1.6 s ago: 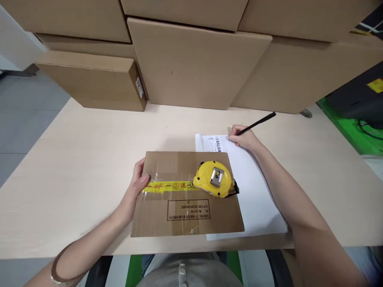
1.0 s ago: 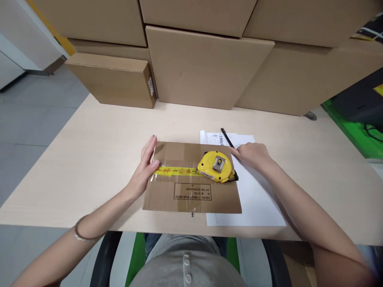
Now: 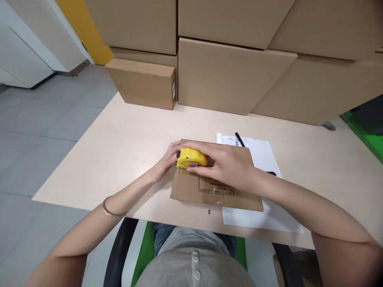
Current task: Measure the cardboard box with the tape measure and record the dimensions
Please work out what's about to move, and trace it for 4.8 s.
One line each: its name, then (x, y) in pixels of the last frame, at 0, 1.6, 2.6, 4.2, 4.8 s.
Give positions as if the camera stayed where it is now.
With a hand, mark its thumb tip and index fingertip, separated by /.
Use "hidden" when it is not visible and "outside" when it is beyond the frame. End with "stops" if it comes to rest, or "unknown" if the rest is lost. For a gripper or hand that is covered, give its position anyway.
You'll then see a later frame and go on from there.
small SF Express cardboard box with yellow tape: (215, 175) (216, 173) (225, 167) (218, 165) (213, 170)
yellow tape measure: (192, 159) (272, 144) (221, 146) (226, 160) (298, 147)
left hand: (175, 154)/(186, 150) (166, 143)/(183, 139) (169, 137)/(192, 139) (166, 143)/(189, 138) (173, 198)/(184, 133)
right hand: (189, 168)/(177, 149) (252, 145)/(257, 145) (214, 159)/(204, 136) (220, 172)/(217, 152) (290, 143)/(288, 153)

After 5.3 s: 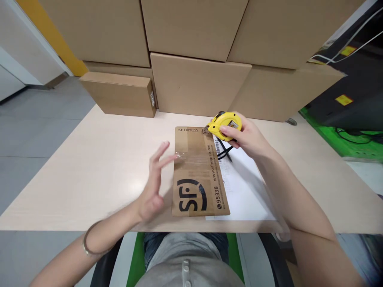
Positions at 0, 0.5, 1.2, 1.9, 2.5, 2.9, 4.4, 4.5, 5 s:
small SF Express cardboard box with yellow tape: (199, 170) (200, 174) (199, 172) (198, 169) (195, 174) (194, 177) (192, 182) (194, 183) (201, 184)
yellow tape measure: (226, 126) (192, 128) (234, 132) (223, 122) (242, 157) (223, 170) stops
black pen: (227, 151) (227, 151) (227, 151) (227, 151) (227, 151) (227, 151) (247, 141) stops
left hand: (160, 193)/(175, 152) (176, 127)/(183, 129) (181, 133)/(185, 130) (181, 234)/(192, 192) unknown
right hand: (215, 128)/(217, 123) (186, 139)/(186, 126) (227, 143)/(228, 132) (221, 117)/(216, 119) (238, 149)/(233, 152) (229, 141)/(226, 145) (219, 145)/(228, 146) stops

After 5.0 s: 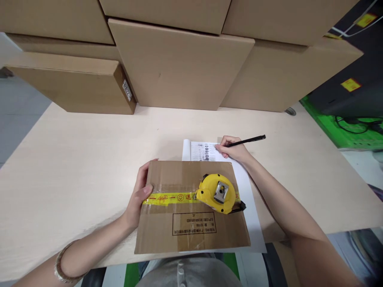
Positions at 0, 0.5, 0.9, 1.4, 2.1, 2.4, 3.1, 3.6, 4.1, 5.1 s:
yellow tape measure: (217, 193) (217, 193) (217, 193) (217, 193) (217, 193) (217, 193) (217, 193) (217, 193) (197, 218) (266, 199)
black pen: (244, 141) (244, 141) (245, 141) (245, 141) (246, 140) (246, 140) (245, 139) (221, 150) (211, 157) (211, 157)
left hand: (153, 181)/(156, 164) (152, 180)/(156, 163) (153, 182)/(156, 164) (153, 182)/(156, 163) (153, 183)/(156, 164) (153, 182)/(157, 163) (153, 181)/(157, 163) (154, 183)/(162, 166) (132, 176)/(165, 177) (151, 190)/(165, 177)
right hand: (213, 147)/(224, 149) (212, 147)/(224, 149) (213, 146)/(225, 148) (214, 148)/(225, 149) (217, 148)/(227, 148) (218, 147)/(227, 148) (218, 148)/(227, 148) (220, 158)/(234, 166) (193, 220)/(193, 189) (260, 203)/(256, 182)

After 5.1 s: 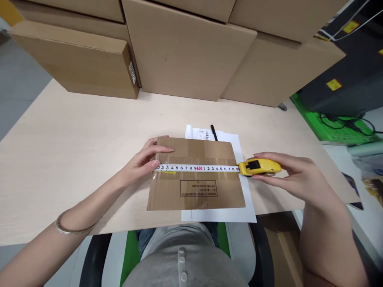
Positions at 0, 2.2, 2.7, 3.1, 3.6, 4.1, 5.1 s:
small SF Express cardboard box with yellow tape: (195, 173) (196, 159) (198, 162) (197, 157) (197, 156) (198, 158) (201, 168)
yellow tape measure: (260, 167) (279, 186) (158, 145) (218, 146) (275, 148) (225, 143) (285, 139)
left hand: (160, 162)/(172, 152) (142, 157)/(144, 131) (120, 136)/(151, 142) (145, 151)/(154, 144) (146, 149)/(154, 144) (138, 147)/(155, 143) unknown
right hand: (255, 175)/(252, 155) (269, 187)/(262, 172) (149, 167)/(130, 145) (207, 161)/(195, 143) (259, 158)/(264, 143) (213, 161)/(214, 143) (274, 133)/(272, 148)

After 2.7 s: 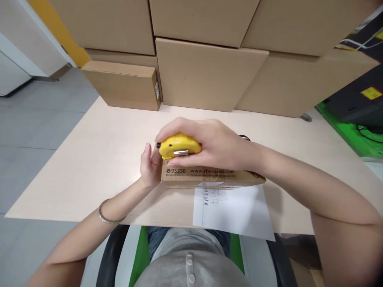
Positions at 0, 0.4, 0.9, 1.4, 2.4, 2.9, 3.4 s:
small SF Express cardboard box with yellow tape: (211, 166) (209, 161) (210, 161) (210, 162) (214, 171) (215, 176) (217, 180)
yellow tape measure: (179, 147) (230, 153) (288, 159) (233, 152) (291, 147) (239, 123) (201, 136)
left hand: (149, 140)/(171, 146) (167, 153)/(173, 148) (167, 151)/(173, 148) (161, 149)/(174, 147) unknown
right hand: (171, 164)/(159, 146) (219, 165)/(208, 148) (272, 167)/(276, 152) (224, 165)/(225, 149) (284, 142)/(284, 157) (234, 121)/(238, 130) (198, 145)/(188, 125)

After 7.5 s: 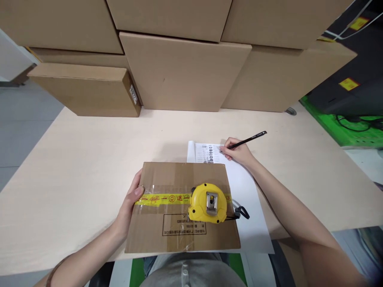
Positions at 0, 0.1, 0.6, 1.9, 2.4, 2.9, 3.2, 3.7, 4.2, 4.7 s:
yellow tape measure: (208, 203) (208, 203) (208, 203) (208, 203) (208, 203) (208, 203) (208, 203) (208, 203) (208, 203) (166, 210)
black pen: (245, 141) (244, 142) (244, 142) (246, 141) (247, 141) (248, 141) (248, 141) (231, 144) (221, 153) (221, 153)
left hand: (144, 183)/(151, 166) (145, 183)/(150, 166) (145, 182)/(151, 166) (144, 182)/(151, 166) (144, 183)/(151, 166) (144, 183)/(151, 167) (146, 184)/(152, 167) (144, 182)/(147, 162) (145, 184)/(156, 168) (124, 174)/(156, 173)
right hand: (217, 148)/(227, 150) (217, 148)/(227, 151) (218, 149)/(228, 152) (218, 149)/(229, 151) (220, 150)/(229, 151) (222, 151)/(231, 150) (222, 150)/(231, 150) (224, 154)/(235, 160) (220, 202)/(209, 169) (168, 222)/(150, 198)

